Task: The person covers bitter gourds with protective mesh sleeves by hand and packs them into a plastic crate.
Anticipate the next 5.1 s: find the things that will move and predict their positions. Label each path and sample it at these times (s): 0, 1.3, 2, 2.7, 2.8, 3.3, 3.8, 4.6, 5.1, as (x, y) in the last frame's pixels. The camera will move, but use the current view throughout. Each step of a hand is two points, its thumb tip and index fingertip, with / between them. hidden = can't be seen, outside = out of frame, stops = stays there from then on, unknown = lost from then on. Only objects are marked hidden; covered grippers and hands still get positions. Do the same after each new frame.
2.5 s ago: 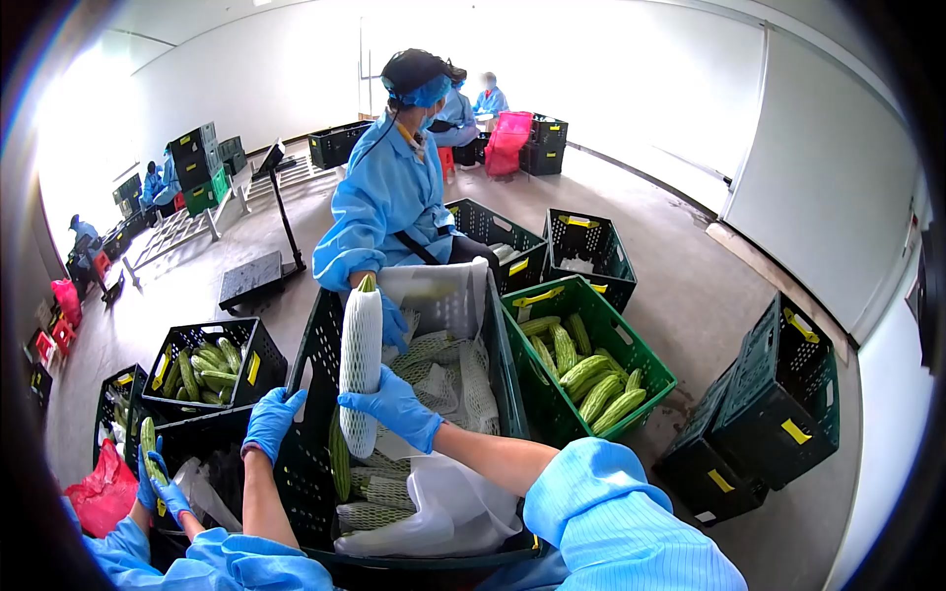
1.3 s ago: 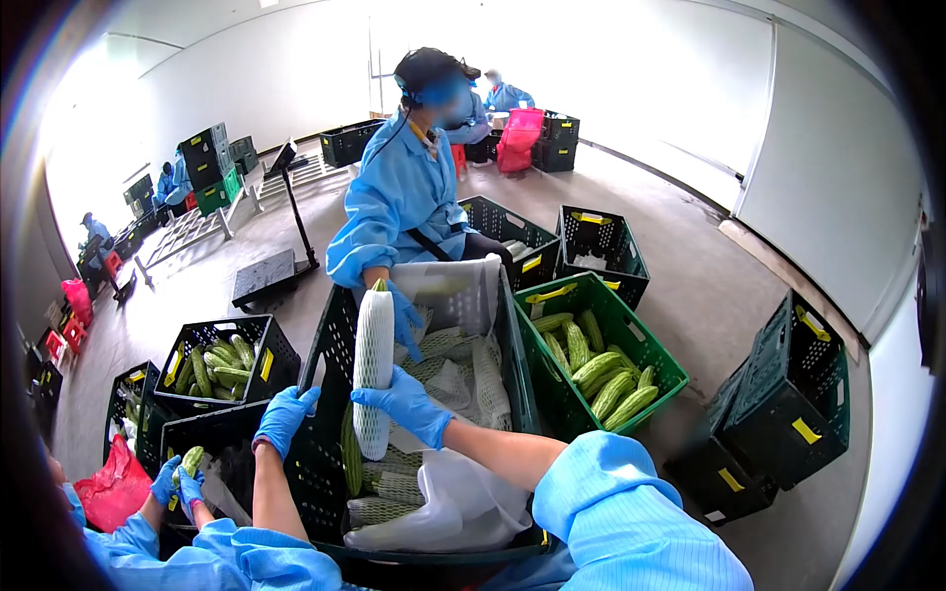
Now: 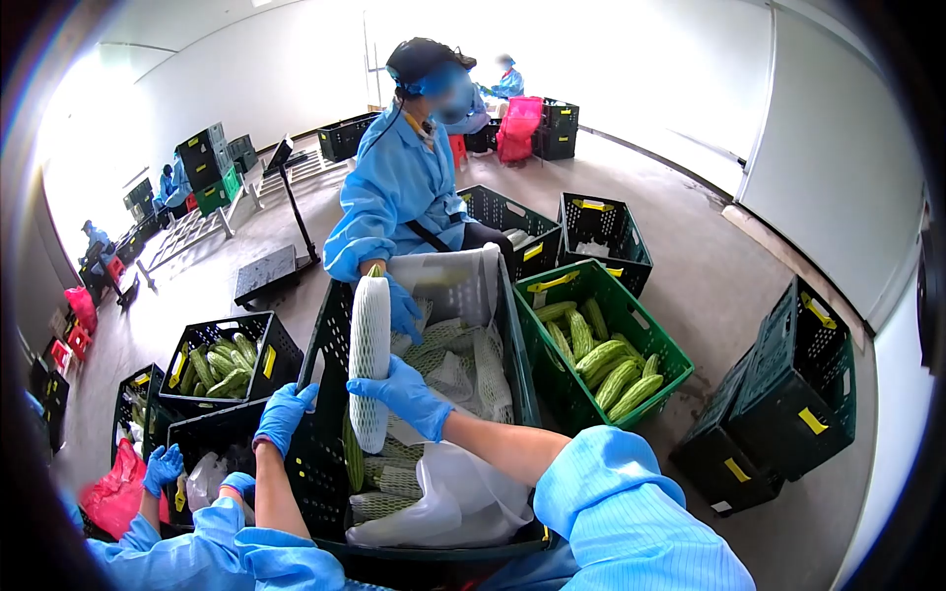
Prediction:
bitter gourd in white mesh sleeve: (370, 361) (590, 278) (610, 353) (489, 302) (482, 304) (472, 281) (483, 302) (468, 321) (468, 321)
white foam liner sheet: (451, 499) (451, 499) (451, 499) (451, 499) (451, 499) (451, 499) (451, 499) (460, 485) (501, 517)
left hand: (314, 387)/(306, 397) (304, 387)/(289, 387) (302, 387)/(285, 388) (313, 394)/(303, 401) (309, 386)/(301, 393) stops
right hand: (351, 385)/(359, 369) (581, 282)/(570, 272) (607, 349)/(604, 350) (485, 306)/(485, 294) (474, 304)/(476, 296) (450, 293)/(470, 280) (467, 329)/(488, 310) (408, 458)/(425, 426) (508, 537)/(503, 535)

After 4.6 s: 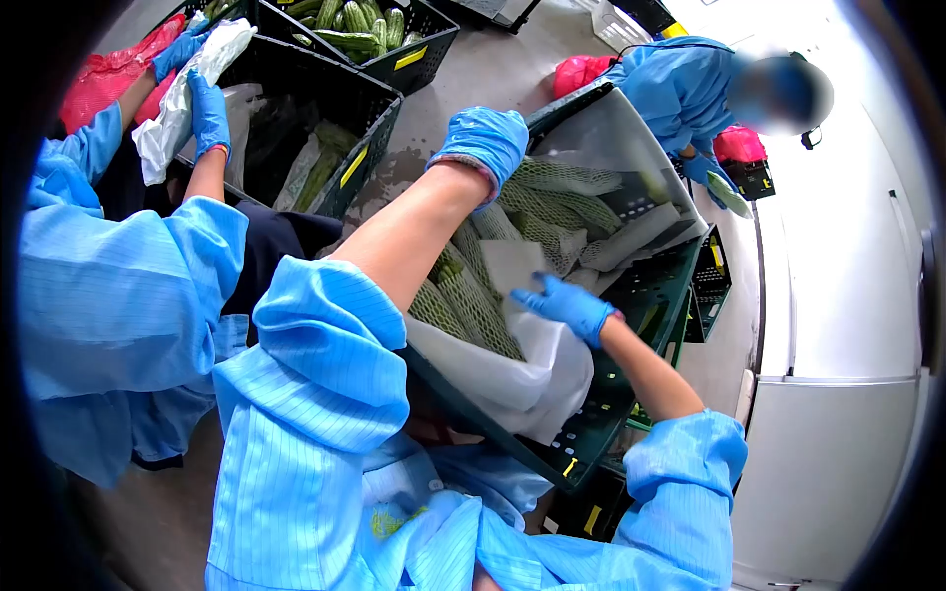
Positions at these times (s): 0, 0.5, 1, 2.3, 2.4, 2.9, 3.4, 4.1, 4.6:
long green bitter gourd: (470, 307) (470, 307) (470, 307) (473, 332) (487, 321) (565, 312) (636, 242) (699, 242) (703, 227)
white foam mesh sleeve: (470, 307) (470, 307) (470, 307) (477, 337) (492, 329) (561, 322) (630, 240) (695, 236) (704, 210)
white foam liner sheet: (529, 362) (500, 403) (495, 401) (509, 398) stops
left hand: (512, 132)/(500, 130) (510, 133)/(503, 130) (508, 133)/(503, 132) (513, 130)/(505, 133) (514, 131)/(503, 132) (522, 141)/(499, 134) (523, 139)/(500, 133) (643, 226)/(620, 230) (619, 131)/(640, 169)
right hand: (517, 296)/(539, 276) (500, 432)/(488, 421) (493, 431)/(482, 421) (442, 299)/(472, 285) (450, 299)/(480, 282) (555, 257)/(563, 246) (672, 237)/(660, 230) (698, 253)/(701, 243) (606, 270)/(656, 237)

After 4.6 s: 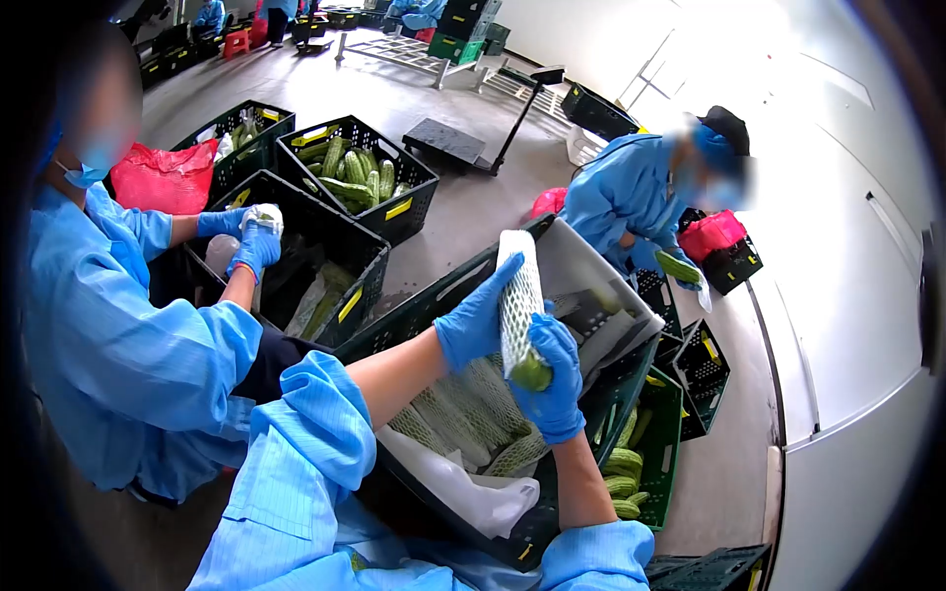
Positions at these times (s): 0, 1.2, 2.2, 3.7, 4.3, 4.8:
long green bitter gourd: (522, 310) (475, 241) (460, 239) (446, 265) (439, 254) (460, 283)
white foam mesh sleeve: (520, 298) (473, 234) (458, 234) (444, 260) (436, 249) (456, 273)
left hand: (515, 259)/(543, 285) (465, 204)/(487, 209) (440, 198)/(463, 208) (401, 174)/(443, 189) (370, 181)/(414, 184) (415, 192)/(458, 198)
right hand: (515, 368)/(537, 332) (500, 348)/(501, 341) (494, 350)/(508, 329) (482, 373)/(488, 380) (499, 333)/(483, 333) (507, 339)/(476, 331)

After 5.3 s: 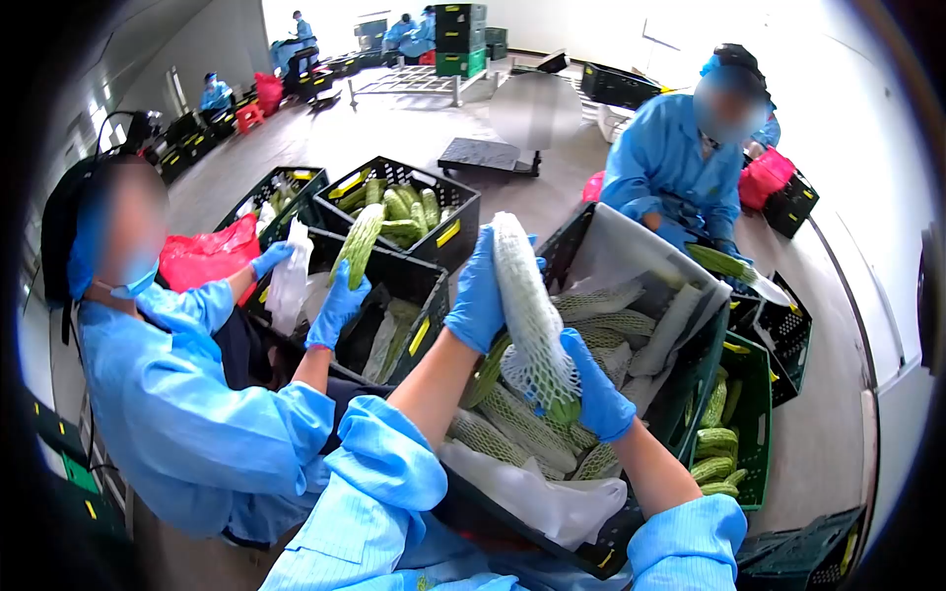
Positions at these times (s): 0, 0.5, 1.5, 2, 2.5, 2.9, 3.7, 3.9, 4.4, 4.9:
long green bitter gourd: (535, 325) (528, 359) (628, 296) (561, 292) (534, 293) (531, 307) (529, 298) (524, 297) (555, 335) (579, 331)
white foam mesh sleeve: (529, 310) (465, 288) (481, 336) (501, 352) (494, 340) (485, 342) (497, 329) (495, 327) (500, 331) (482, 313)
left hand: (483, 227)/(526, 234) (408, 224)/(430, 206) (537, 283)/(541, 290) (561, 281)/(567, 293) (511, 243)/(536, 259) (488, 232)/(531, 241) (509, 246)/(532, 240) (492, 237)/(522, 236) (497, 237)/(518, 247) (458, 234)/(472, 228)
right hand: (570, 334)/(524, 342) (576, 344)/(535, 375) (641, 325)/(609, 325) (572, 352)/(606, 313) (565, 345)/(593, 304) (565, 362)/(543, 357) (530, 381)/(543, 345) (529, 378)/(545, 334) (574, 345)/(548, 347) (598, 333)/(560, 335)

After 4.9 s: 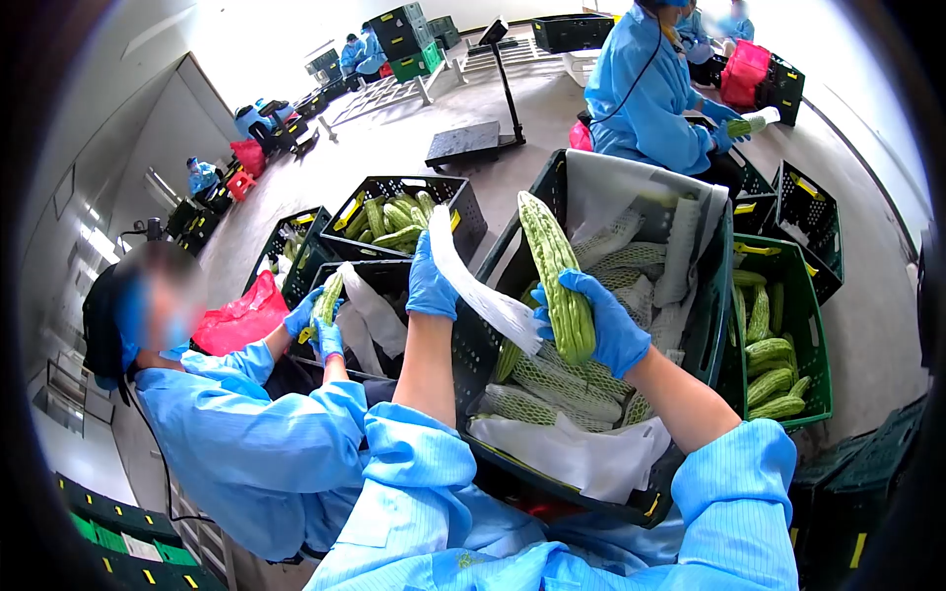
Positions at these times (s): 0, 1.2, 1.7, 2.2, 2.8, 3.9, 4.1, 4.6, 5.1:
long green bitter gourd: (556, 276) (550, 267) (513, 309) (513, 311) (533, 294) (561, 235) (541, 232) (472, 253) (500, 235)
white foam mesh sleeve: (476, 288) (470, 235) (386, 253) (404, 228) (473, 214) (542, 174) (521, 187) (448, 233) (486, 219)
left hand: (428, 225)/(442, 214) (453, 215)/(495, 220) (367, 243)/(388, 219) (397, 216)/(434, 208) (493, 223)/(523, 226) (553, 244)/(565, 222) (483, 216)/(506, 209) (444, 220)/(480, 222) (519, 235)/(538, 232)
right hand: (572, 272)/(542, 286) (565, 281)/(541, 274) (547, 339)/(530, 312) (544, 345)/(537, 320) (544, 322)/(541, 305) (568, 276)/(564, 259) (557, 294)/(556, 276) (533, 327)/(532, 315) (552, 305)/(550, 298)

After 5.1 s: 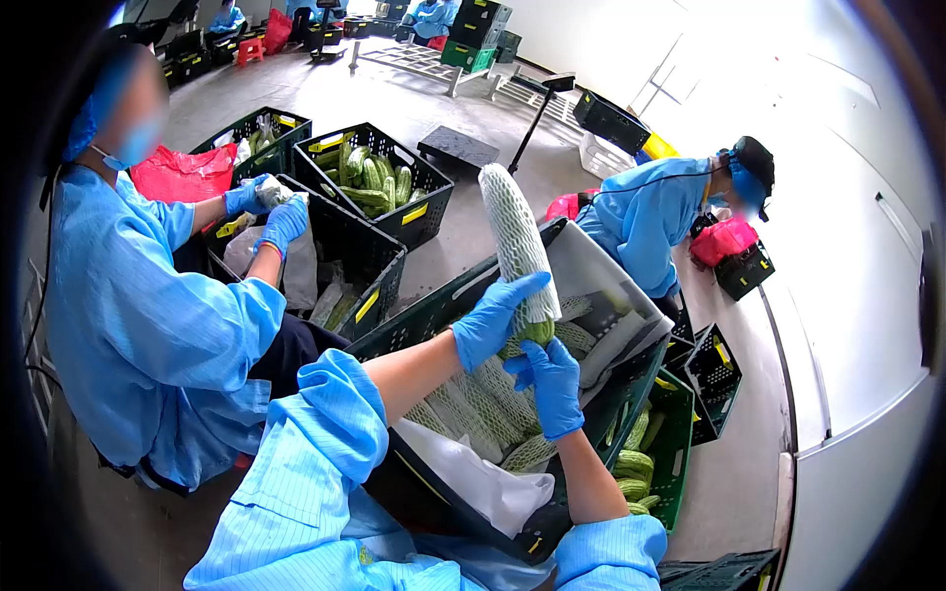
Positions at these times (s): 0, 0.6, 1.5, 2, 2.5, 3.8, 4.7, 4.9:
long green bitter gourd: (520, 263) (553, 247) (609, 328) (622, 302) (599, 325) (579, 328) hidden hidden
white foam mesh sleeve: (519, 244) (555, 232) (609, 328) (619, 304) (599, 325) (579, 328) hidden hidden
bitter gourd in white mesh sleeve: hidden hidden hidden (515, 357) (515, 357) (511, 357) (565, 276) (503, 250)
left hand: (541, 274)/(548, 279) (568, 319)/(562, 289) (549, 339)/(566, 298) (490, 283)/(483, 236) (487, 271)/(480, 256) (507, 267)/(481, 263) (527, 239)/(565, 262) (482, 208)/(505, 216)
right hand: (523, 343)/(520, 336) (527, 345)/(520, 352) (609, 322)/(608, 312) (608, 292)/(624, 291) (592, 312)/(611, 330) (508, 335)/(532, 324) (594, 309)/(620, 284) (526, 324)/(560, 283)

